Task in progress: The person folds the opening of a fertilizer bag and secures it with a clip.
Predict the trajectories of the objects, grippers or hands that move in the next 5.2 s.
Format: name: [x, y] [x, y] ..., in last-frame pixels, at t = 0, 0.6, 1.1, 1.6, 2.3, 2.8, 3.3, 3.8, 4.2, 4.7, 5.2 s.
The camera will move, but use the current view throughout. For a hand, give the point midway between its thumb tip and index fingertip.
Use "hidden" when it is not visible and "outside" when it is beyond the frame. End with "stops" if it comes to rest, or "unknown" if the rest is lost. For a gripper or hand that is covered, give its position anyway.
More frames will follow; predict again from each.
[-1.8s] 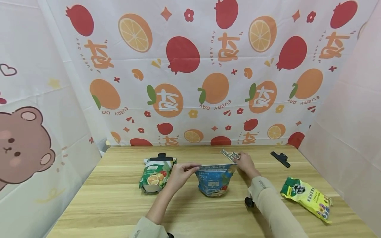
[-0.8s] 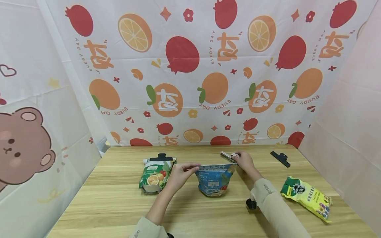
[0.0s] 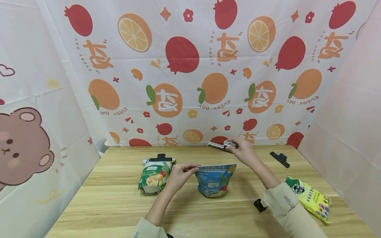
piano-key patterned clip: [222, 147] [217, 153] [214, 163] [213, 166] [213, 168] [214, 167] stops
left hand: [189, 167] [189, 167] [188, 168] [187, 167] [186, 169] [188, 169] [188, 168] [188, 168] [188, 169] [196, 179] [195, 178]
right hand: [216, 145] [210, 151] [207, 161] [204, 164] [203, 167] [205, 166] [223, 168] [224, 168] [222, 169] [216, 179] [214, 178]

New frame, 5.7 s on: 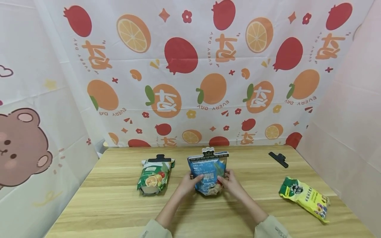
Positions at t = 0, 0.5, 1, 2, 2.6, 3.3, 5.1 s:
left hand: [190, 174] [189, 176] [189, 177] [187, 178] [186, 177] [188, 175] [230, 185]
right hand: [210, 175] [209, 176] [208, 175] [202, 177] [202, 176] [204, 173] unknown

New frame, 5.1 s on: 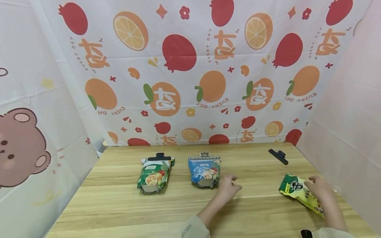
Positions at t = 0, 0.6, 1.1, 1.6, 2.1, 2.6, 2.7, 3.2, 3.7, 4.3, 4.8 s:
yellow and green fertilizer bag: hidden hidden [287, 196] [283, 196] [279, 194] [274, 189] [274, 189] [268, 184] [264, 177] [262, 172] [263, 172]
left hand: [230, 183] [256, 198] [275, 206] [268, 202] [262, 195] [256, 188] [255, 188] [250, 180] [248, 175] [245, 173] [244, 172]

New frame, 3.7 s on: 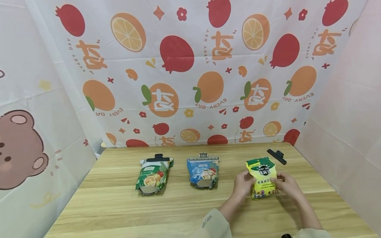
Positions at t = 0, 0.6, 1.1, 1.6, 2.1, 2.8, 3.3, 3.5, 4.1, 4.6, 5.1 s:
right hand: [263, 178] [261, 175] [261, 175] [265, 171] [259, 167] [258, 170] [260, 171] [257, 171] [254, 173] [253, 172] [258, 172]

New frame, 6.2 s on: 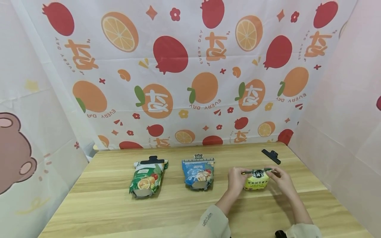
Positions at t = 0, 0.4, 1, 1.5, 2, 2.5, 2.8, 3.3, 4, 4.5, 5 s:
right hand: [256, 170] [257, 170] [259, 172] [259, 168] [247, 170] [248, 171] [252, 170] [256, 169] [270, 153] [267, 161] [267, 166]

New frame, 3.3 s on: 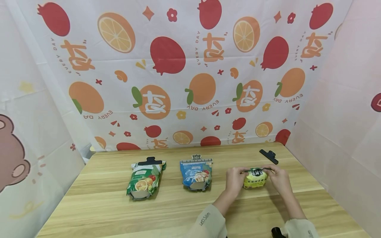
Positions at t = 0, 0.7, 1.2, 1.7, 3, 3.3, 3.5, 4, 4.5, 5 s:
black plastic clip: [269, 156] [269, 156] [268, 156] [269, 158] [276, 170] [278, 167] [278, 163] [271, 152] [263, 158] [260, 165]
right hand: [254, 170] [268, 154] [264, 161] [264, 167] [268, 166] [270, 164] [270, 159] [264, 150] [256, 158] [255, 165]

